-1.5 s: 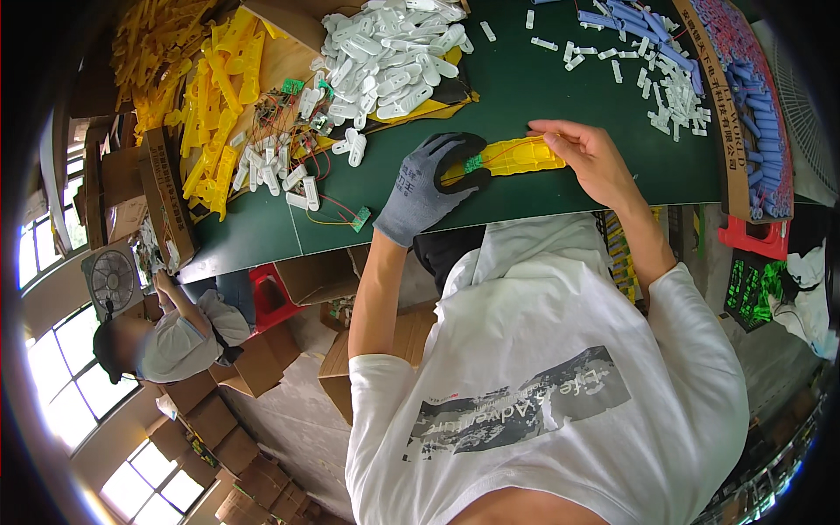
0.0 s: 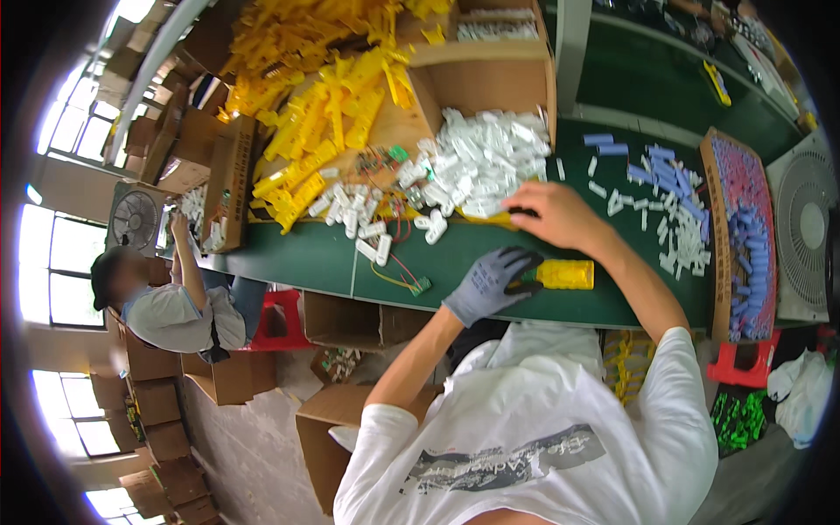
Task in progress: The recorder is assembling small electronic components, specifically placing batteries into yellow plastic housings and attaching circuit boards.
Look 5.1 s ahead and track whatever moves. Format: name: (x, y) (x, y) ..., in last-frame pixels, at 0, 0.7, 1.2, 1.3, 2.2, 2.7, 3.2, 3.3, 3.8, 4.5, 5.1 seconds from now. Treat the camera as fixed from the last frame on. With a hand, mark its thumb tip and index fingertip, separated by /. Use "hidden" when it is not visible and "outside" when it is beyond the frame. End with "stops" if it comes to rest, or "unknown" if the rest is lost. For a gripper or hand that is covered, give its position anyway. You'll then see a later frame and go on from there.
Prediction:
yellow plastic housing: (549, 274) (549, 267) (537, 285) (535, 285) (526, 278) (530, 278) (526, 277) (525, 277) (523, 277) stops
small green circuit board with wires: hidden hidden (531, 264) (528, 262) (525, 257) (527, 258) (524, 258) (523, 257) (523, 259) (507, 258) (520, 258)
white oval plastic piece: hidden (555, 239) (558, 282) (555, 280) (544, 261) (556, 257) (549, 259) (543, 260) (537, 260) (528, 259) (530, 259)
left hand: (534, 291)/(535, 260) (534, 287)/(538, 254) (526, 284)/(530, 254) (520, 281)/(514, 254) (517, 272)/(512, 245) (522, 268)/(519, 249) (515, 268)/(511, 249) (515, 267)/(510, 248) (513, 265)/(508, 247) (493, 264)/(496, 242) (505, 267)/(514, 248)
right hand: (518, 221)/(511, 209) (557, 243)/(557, 235) (552, 285)/(550, 276) (548, 289)/(547, 277) (548, 255)/(537, 263) (543, 259)/(541, 271) (534, 269)/(536, 266) (531, 273)/(532, 255) (527, 277)/(530, 239) (520, 275)/(520, 242) (519, 278)/(520, 243)

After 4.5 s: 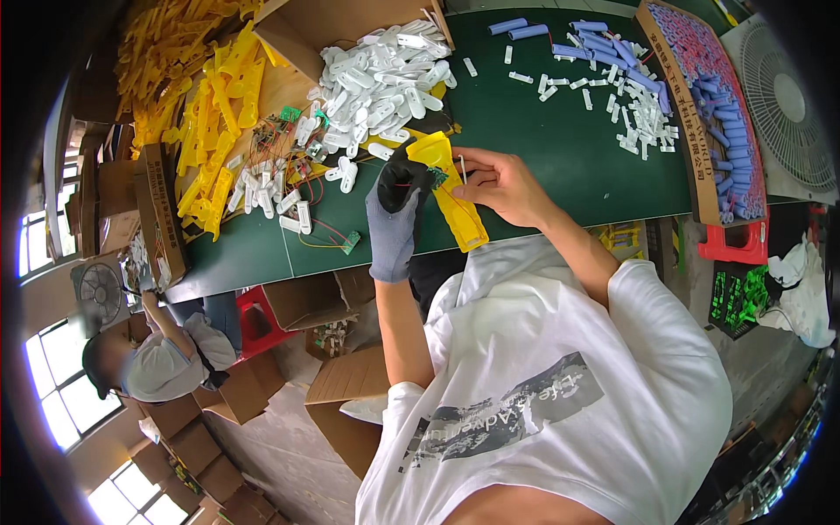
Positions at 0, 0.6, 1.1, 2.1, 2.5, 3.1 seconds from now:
yellow plastic housing: (450, 193) (457, 194) (461, 194) (459, 190) (456, 191) (443, 173)
small green circuit board with wires: (437, 176) (454, 172) (447, 173) hidden hidden hidden
white oval plastic piece: (462, 169) (465, 169) (466, 169) (458, 167) (453, 166) (445, 155)
left hand: (422, 187)/(418, 162) (440, 186)/(443, 162) (451, 180)/(448, 159) (449, 173)/(442, 161) (446, 178)/(438, 159) (437, 164)/(363, 134)

